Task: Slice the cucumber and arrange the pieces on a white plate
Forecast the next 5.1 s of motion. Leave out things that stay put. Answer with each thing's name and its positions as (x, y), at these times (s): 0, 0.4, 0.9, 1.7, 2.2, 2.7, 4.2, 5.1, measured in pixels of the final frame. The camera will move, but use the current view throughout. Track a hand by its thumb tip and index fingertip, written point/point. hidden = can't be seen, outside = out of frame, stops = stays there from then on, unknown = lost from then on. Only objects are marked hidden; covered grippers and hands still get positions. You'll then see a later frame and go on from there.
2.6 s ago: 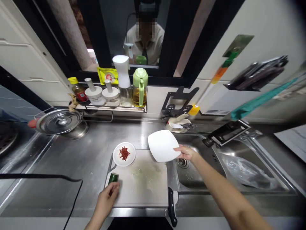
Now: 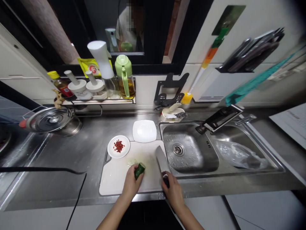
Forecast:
black-handled kitchen knife: (163, 167) (152, 167) (151, 164) (152, 170) (154, 173) (154, 172) (149, 166) (147, 164)
left hand: (141, 173)/(139, 166) (146, 173)/(145, 166) stops
right hand: (165, 180)/(164, 172) (158, 180)/(154, 173) (159, 177)/(155, 171) (170, 185)/(159, 176) (173, 189)/(160, 179) (172, 186)/(160, 178) (161, 177)/(155, 172) (158, 173)/(153, 169)

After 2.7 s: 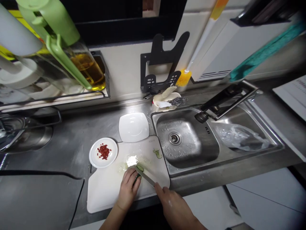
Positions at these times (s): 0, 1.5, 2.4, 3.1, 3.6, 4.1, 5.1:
black-handled kitchen knife: (148, 179) (142, 172) (139, 168) (148, 179) (148, 180) (147, 178) (142, 172)
right hand: (171, 196)/(156, 185) (157, 184)/(150, 177) (153, 178)/(147, 172) (170, 195)/(157, 186) (170, 197)/(157, 186) (168, 193)/(156, 185) (158, 184)/(151, 180)

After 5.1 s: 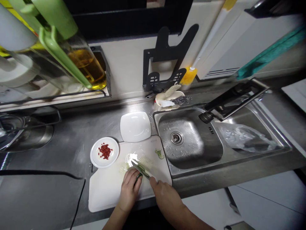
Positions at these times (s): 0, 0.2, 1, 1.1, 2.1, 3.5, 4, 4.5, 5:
black-handled kitchen knife: (144, 172) (143, 171) (147, 166) (147, 167) (149, 179) (143, 172) (141, 169) (146, 171) (150, 180)
right hand: (160, 186)/(153, 181) (157, 184)/(151, 179) (164, 182)/(154, 173) (165, 185)/(155, 176) (171, 197)/(159, 190) (160, 186)/(153, 183) (156, 181)/(150, 180) (164, 188)/(155, 180) (172, 198)/(161, 192)

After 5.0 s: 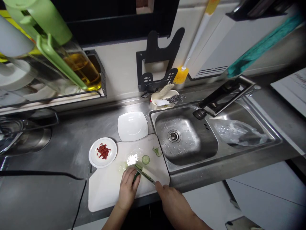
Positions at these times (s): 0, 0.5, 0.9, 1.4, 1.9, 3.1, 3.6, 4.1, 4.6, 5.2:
black-handled kitchen knife: (148, 177) (147, 176) (145, 174) (143, 172) (140, 168) (146, 174) (146, 175) (145, 175) (143, 173) (140, 169)
right hand: (169, 193)/(159, 188) (167, 190)/(158, 186) (165, 188)/(156, 184) (161, 185)/(153, 182) (157, 180)/(150, 177) (167, 190)/(156, 184) (166, 191)/(157, 187) (164, 189)/(155, 186) (160, 185)/(152, 182) (155, 181)/(149, 178)

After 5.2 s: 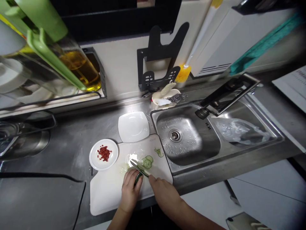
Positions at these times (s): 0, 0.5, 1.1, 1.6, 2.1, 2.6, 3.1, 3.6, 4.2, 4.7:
black-handled kitchen knife: (142, 171) (141, 169) (148, 176) (149, 179) (148, 178) (145, 176) (143, 172) (141, 169) (145, 168) (148, 177)
right hand: (158, 184)/(152, 180) (156, 180)/(150, 177) (168, 191)/(157, 185) (170, 194)/(159, 188) (168, 193)/(158, 187) (164, 189)/(156, 185) (160, 185)/(153, 182) (156, 181)/(149, 177) (162, 183)/(154, 176) (169, 193)/(159, 187)

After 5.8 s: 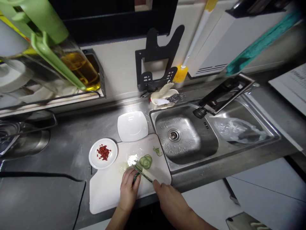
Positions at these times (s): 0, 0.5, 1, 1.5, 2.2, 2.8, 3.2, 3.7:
black-handled kitchen knife: (146, 176) (144, 174) (142, 171) (140, 168) (143, 167) (147, 178) (146, 177) (144, 175)
right hand: (166, 190)/(156, 186) (162, 188)/(153, 183) (158, 184)/(151, 181) (155, 180)/(148, 177) (159, 182)/(151, 175) (167, 193)/(156, 187) (167, 192)/(156, 186) (162, 188)/(154, 185)

